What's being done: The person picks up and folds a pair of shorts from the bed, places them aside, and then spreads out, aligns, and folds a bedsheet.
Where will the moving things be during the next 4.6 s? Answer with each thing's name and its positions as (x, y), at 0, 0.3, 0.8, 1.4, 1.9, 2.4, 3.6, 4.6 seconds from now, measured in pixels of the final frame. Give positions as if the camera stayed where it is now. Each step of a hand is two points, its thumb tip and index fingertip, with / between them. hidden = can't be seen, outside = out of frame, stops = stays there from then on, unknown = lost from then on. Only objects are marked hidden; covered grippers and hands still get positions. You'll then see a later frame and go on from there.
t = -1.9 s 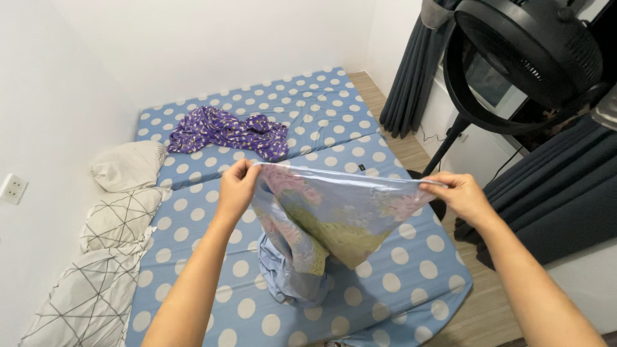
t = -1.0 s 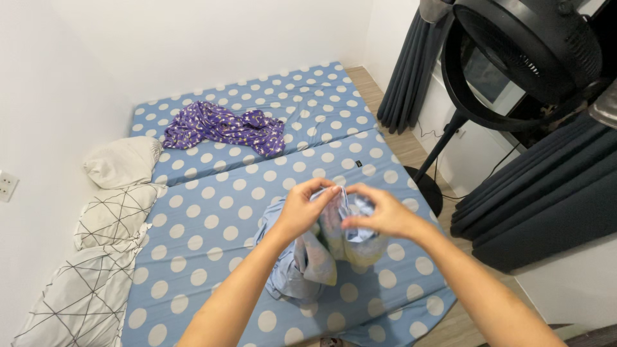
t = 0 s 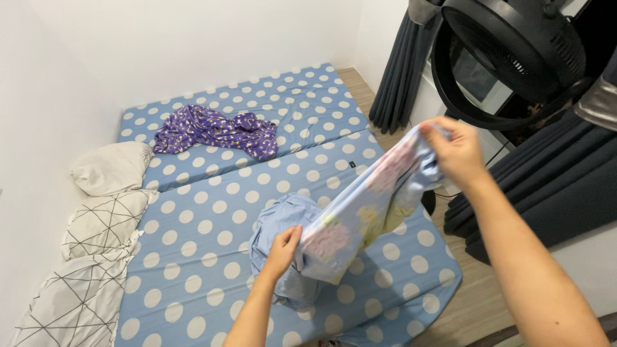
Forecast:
blue and yellow floral bedsheet: (333, 231) (344, 219) (330, 217) (322, 252) (337, 243) (350, 214) (341, 214) (336, 222)
left hand: (299, 229)/(302, 241) (280, 210)/(281, 217) (313, 156)/(314, 156) (350, 196)/(348, 201) (354, 199)/(351, 204) (311, 226)/(310, 215) (284, 206)/(293, 188) (293, 178)/(299, 178)
right hand: (420, 132)/(414, 136) (469, 119)/(457, 124) (444, 144)/(428, 149) (359, 193)/(355, 197) (369, 176)/(367, 179) (450, 118)/(448, 125) (441, 146)/(438, 150) (411, 162)/(406, 161)

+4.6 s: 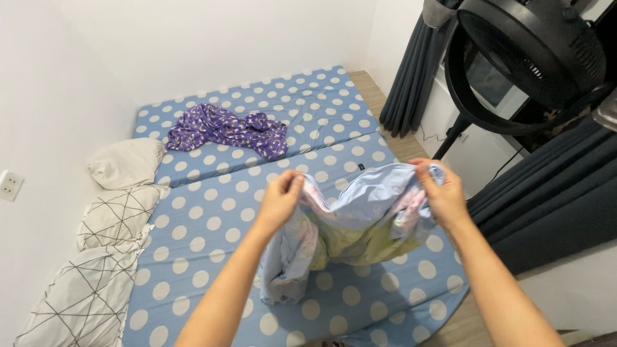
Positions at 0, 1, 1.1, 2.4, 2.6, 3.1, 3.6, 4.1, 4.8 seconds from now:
blue and yellow floral bedsheet: (342, 224) (339, 244) (342, 243) (298, 215) (285, 214) (279, 226) (296, 215) (294, 208) (280, 212)
left hand: (302, 178)/(307, 179) (348, 225)/(340, 225) (343, 231)/(335, 230) (269, 167)/(267, 172) (272, 170)/(275, 174) (271, 195)/(280, 196) (258, 215)/(262, 208) (212, 161)/(221, 154) (263, 161)/(279, 162)
right hand: (420, 167)/(414, 166) (364, 186)/(366, 190) (367, 177)/(367, 181) (365, 161)/(369, 145) (325, 161)/(322, 148) (288, 187)/(295, 189) (333, 165)/(344, 169) (361, 159)/(368, 165) (280, 176)/(281, 172)

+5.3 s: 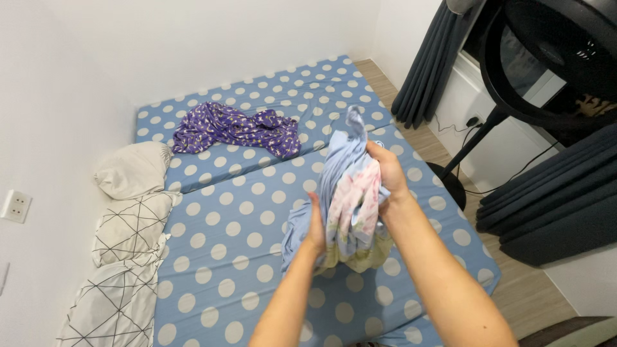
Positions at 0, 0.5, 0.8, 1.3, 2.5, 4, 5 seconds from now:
blue and yellow floral bedsheet: (345, 207) (353, 220) (347, 209) (331, 191) (354, 226) (343, 215) (318, 188)
left hand: (309, 192)/(351, 189) (341, 232)/(351, 227) (337, 225)/(343, 210) (314, 154)/(333, 154) (333, 227)/(338, 210) (297, 179)/(323, 187) (318, 140)/(303, 141)
right hand: (361, 137)/(344, 141) (407, 146)/(397, 142) (422, 169)/(399, 164) (327, 265)/(324, 241) (394, 150)/(370, 149) (402, 148)/(378, 138) (377, 149)/(359, 148)

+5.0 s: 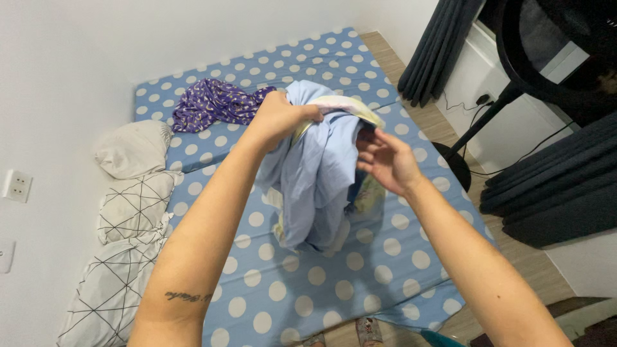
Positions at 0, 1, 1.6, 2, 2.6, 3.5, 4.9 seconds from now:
blue and yellow floral bedsheet: (318, 169) (328, 217) (346, 172) (334, 175) (319, 227) (309, 217) (325, 204)
left hand: (318, 119)/(302, 120) (336, 186)/(328, 166) (325, 155)/(323, 135) (314, 180)/(313, 147) (313, 176)/(318, 157) (283, 174)/(300, 163) (239, 152)/(232, 146)
right hand: (380, 129)/(361, 128) (351, 142)/(342, 138) (362, 106)/(364, 93) (336, 125)/(336, 110) (339, 135)/(329, 137) (318, 185)/(316, 172) (489, 85)/(477, 92)

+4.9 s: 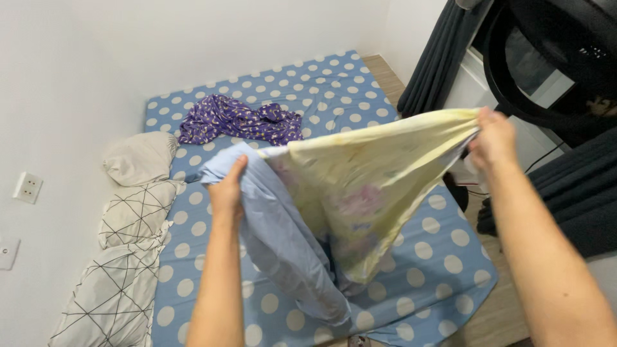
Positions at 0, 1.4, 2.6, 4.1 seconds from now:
blue and yellow floral bedsheet: (323, 212) (280, 188) (315, 226) (314, 247)
left hand: (243, 158)/(236, 152) (153, 121)/(154, 115) (301, 156)/(314, 156) (264, 197)/(260, 196)
right hand: (486, 104)/(475, 110) (435, 144)/(433, 122) (320, 191)/(318, 179) (355, 207)/(349, 204)

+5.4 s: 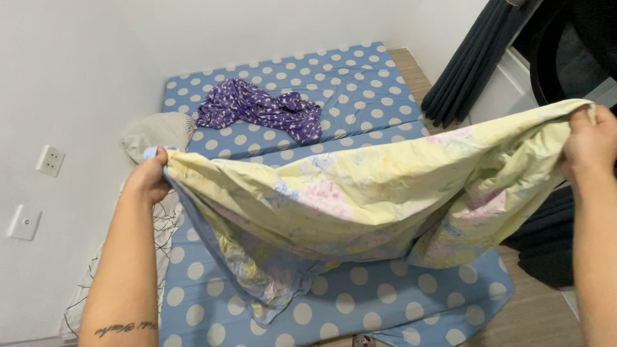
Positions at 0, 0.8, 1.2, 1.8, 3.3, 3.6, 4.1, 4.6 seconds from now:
blue and yellow floral bedsheet: (357, 202) (331, 142) (325, 157) (319, 236) (338, 228) (340, 227) (343, 224) (347, 225)
left hand: (165, 148)/(179, 154) (113, 59)/(148, 47) (115, 132)/(129, 123) (186, 242)/(187, 242) (338, 216)/(307, 207) (331, 214)/(308, 202) (290, 206)/(282, 205) (317, 218)/(315, 220)
right hand: (578, 103)/(572, 104) (580, 51)/(566, 61) (535, 111)/(532, 103) (449, 228)/(447, 230) (353, 218)/(350, 216) (357, 220)/(354, 217) (369, 217)/(368, 214) (387, 208)/(386, 207)

